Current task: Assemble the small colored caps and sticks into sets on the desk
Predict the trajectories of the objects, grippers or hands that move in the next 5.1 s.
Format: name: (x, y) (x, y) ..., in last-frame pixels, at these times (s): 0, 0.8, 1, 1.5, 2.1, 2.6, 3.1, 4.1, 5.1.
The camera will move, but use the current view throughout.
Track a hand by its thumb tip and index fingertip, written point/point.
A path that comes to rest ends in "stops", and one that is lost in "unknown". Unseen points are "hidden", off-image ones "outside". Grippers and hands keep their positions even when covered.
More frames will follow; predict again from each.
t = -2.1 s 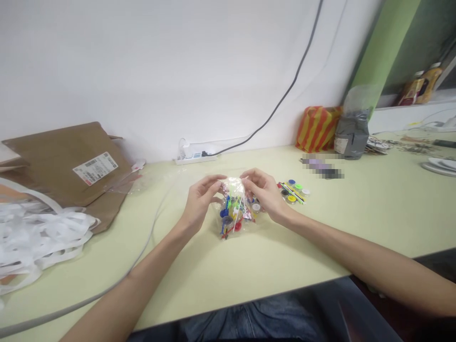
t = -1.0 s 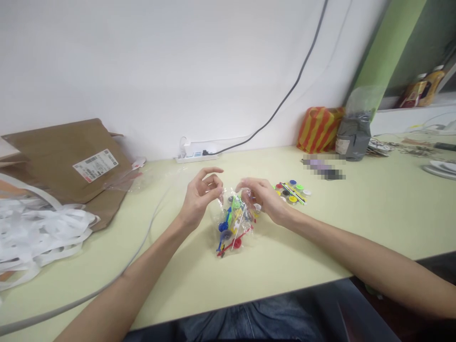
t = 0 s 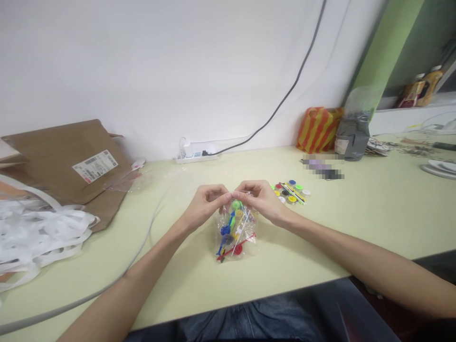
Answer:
clear plastic bag of colored parts: (235, 230) (230, 226) (228, 232) (228, 227) (215, 222) (210, 220) (209, 219) (219, 211) (259, 166)
left hand: (234, 196)/(230, 206) (231, 194)/(227, 200) (234, 199)/(230, 203) (232, 193)/(229, 201) (226, 186)/(223, 194) (220, 184)/(219, 191) (215, 182)/(216, 188) (205, 174)/(209, 182) (222, 194)/(219, 205)
right hand: (233, 195)/(234, 202) (233, 196)/(236, 200) (231, 200)/(234, 205) (232, 195)/(238, 203) (230, 196)/(240, 204) (230, 199)/(241, 206) (229, 198)/(241, 206) (244, 177)/(248, 184) (263, 145)/(264, 146)

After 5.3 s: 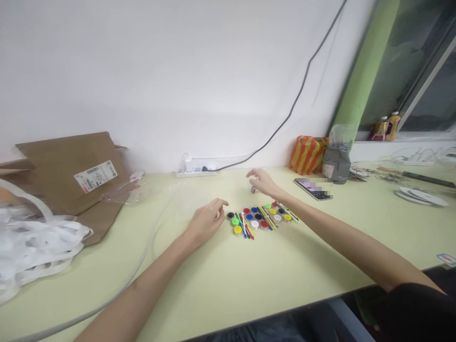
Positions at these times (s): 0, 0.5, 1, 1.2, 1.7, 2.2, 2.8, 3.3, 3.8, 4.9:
black cap: (231, 216) (225, 215) (224, 215) (224, 216) (224, 216) (224, 216) (224, 216) (223, 209) (223, 208) (228, 209)
black arrow stick: (242, 223) (242, 223) (242, 223) (242, 223) (244, 224) (245, 223) (246, 224) (247, 224) (241, 213) (254, 191)
left hand: (224, 212)/(230, 210) (228, 217)/(229, 216) (228, 218)/(227, 217) (228, 218)/(228, 218) (228, 218)/(228, 218) (228, 218)/(228, 218) (229, 219)/(228, 218) (225, 213)/(226, 211) (228, 212)/(230, 203) (234, 211)/(230, 211)
right hand: (253, 182)/(249, 178) (247, 208)/(242, 210) (246, 217)/(245, 220) (247, 222)/(249, 224) (245, 222)/(246, 224) (248, 219)/(248, 222) (246, 224)/(247, 225) (246, 220)/(247, 223) (245, 211)/(246, 213) (255, 190)/(255, 195)

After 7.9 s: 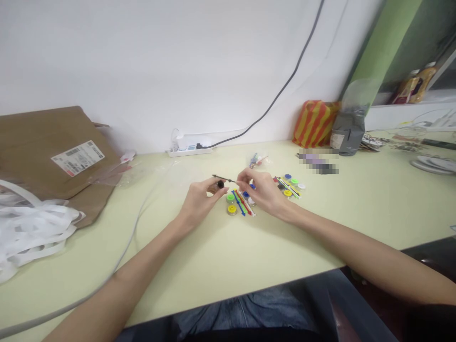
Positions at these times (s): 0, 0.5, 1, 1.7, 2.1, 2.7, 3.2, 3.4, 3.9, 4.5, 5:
green cap: (230, 199) (230, 199) (230, 199) (230, 199) (230, 199) (230, 199) (230, 199) (232, 200) (230, 189) (226, 192) (225, 188)
left hand: (231, 189)/(228, 186) (237, 191)/(236, 190) (238, 191)/(238, 191) (228, 183)/(229, 184) (224, 178)/(226, 179) (223, 184)/(221, 195) (219, 191)/(220, 190) (220, 189)/(219, 181) (234, 195)/(235, 190) (230, 196)/(227, 195) (228, 193)/(225, 190)
right hand: (240, 183)/(239, 186) (237, 183)/(234, 186) (237, 185)/(235, 190) (234, 188)/(230, 187) (239, 180)/(235, 184) (243, 176)/(241, 169) (236, 197)/(229, 196) (234, 198)/(230, 199) (233, 190)/(232, 189) (240, 198)/(240, 202) (238, 192)/(237, 198)

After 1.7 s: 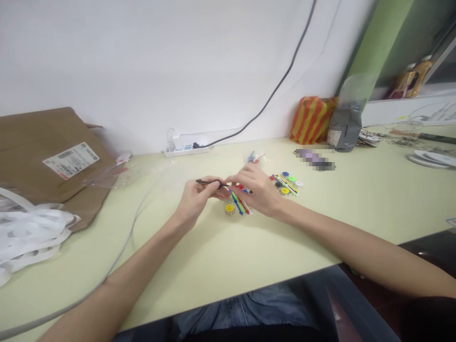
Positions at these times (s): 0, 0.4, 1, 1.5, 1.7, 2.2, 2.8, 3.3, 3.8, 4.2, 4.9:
black arrow stick: (212, 181) (218, 181) (218, 179) (219, 186) stops
green cap: (228, 198) (228, 198) (228, 198) (228, 198) (228, 199) (226, 188) (223, 192) (221, 188) (223, 191) (227, 190) (223, 186)
green arrow stick: (236, 201) (236, 201) (236, 201) (236, 201) (236, 201) (236, 201) (236, 201) (236, 201) (226, 189) (225, 188) (218, 186)
left hand: (224, 183)/(226, 184) (220, 178)/(222, 179) (219, 183)/(218, 194) (216, 190)/(217, 189) (217, 188)/(216, 181) (231, 194)/(231, 189) (227, 196)/(224, 195) (225, 193)/(222, 190) (228, 195)/(225, 192) (231, 195)/(232, 194) (232, 189)/(234, 189)
right hand: (230, 187)/(227, 186) (235, 179)/(231, 183) (240, 175)/(238, 167) (233, 196)/(226, 195) (231, 198)/(228, 198) (230, 189)/(228, 189) (237, 197)/(238, 201) (235, 192)/(234, 197) (236, 182)/(238, 186) (229, 181)/(235, 183) (229, 185)/(235, 186)

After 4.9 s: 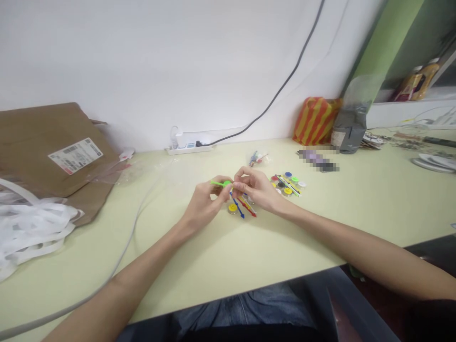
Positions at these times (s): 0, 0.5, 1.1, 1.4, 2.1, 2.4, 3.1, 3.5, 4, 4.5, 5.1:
yellow cap: (232, 208) (232, 208) (232, 208) (232, 208) (232, 208) (233, 206) (231, 191) (223, 187) (228, 188) (228, 188) (227, 184)
yellow arrow stick: (242, 201) (242, 201) (242, 201) (242, 201) (242, 201) (242, 201) (243, 198) (239, 190) (225, 184) (224, 188) (222, 184)
left hand: (235, 188)/(237, 188) (228, 183)/(222, 179) (223, 189)/(221, 195) (223, 192)/(217, 200) (222, 191)/(216, 193) (238, 208)/(234, 204) (233, 194)/(233, 190) (234, 189)/(228, 188) (237, 194)/(236, 189) (238, 191)/(239, 188) (234, 189)/(233, 184)
right hand: (232, 183)/(238, 185) (233, 185)/(233, 186) (240, 176)/(241, 166) (242, 177)/(238, 167) (241, 186)/(237, 186) (241, 192)/(240, 195) (237, 190)/(236, 194) (236, 182)/(238, 185) (233, 186)/(234, 185) (231, 191)/(235, 188) (230, 189)/(234, 187)

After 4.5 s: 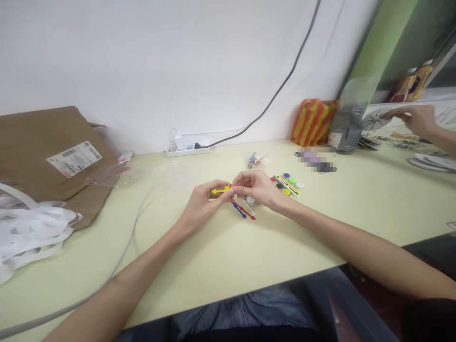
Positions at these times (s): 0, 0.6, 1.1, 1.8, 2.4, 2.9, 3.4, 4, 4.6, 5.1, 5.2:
yellow cap: (227, 190) (226, 185) (227, 186) (225, 189) (220, 196) (215, 193) (216, 195) (216, 195) hidden hidden hidden
yellow arrow stick: (223, 190) (221, 186) (222, 186) (222, 190) (217, 199) (215, 194) (214, 196) (214, 196) hidden hidden hidden
blue cap: hidden hidden hidden hidden hidden hidden hidden (245, 192) (234, 185) (222, 187) (224, 186)
left hand: (236, 192)/(237, 190) (232, 190)/(231, 186) (232, 189)/(232, 186) (230, 192)/(232, 188) (223, 200)/(222, 196) (221, 196)/(216, 193) (193, 180)/(195, 176) (202, 183)/(216, 172) (233, 197)/(236, 186) (223, 192)/(227, 186) (223, 192)/(228, 185)
right hand: (229, 193)/(234, 190) (229, 191)/(233, 188) (230, 187)/(232, 188) (233, 187)/(233, 187) (238, 192)/(233, 194) (237, 204)/(237, 208) (237, 202)/(237, 206) (245, 193)/(244, 194) (236, 186)/(236, 188) (237, 204)/(236, 204) (238, 204)/(237, 206)

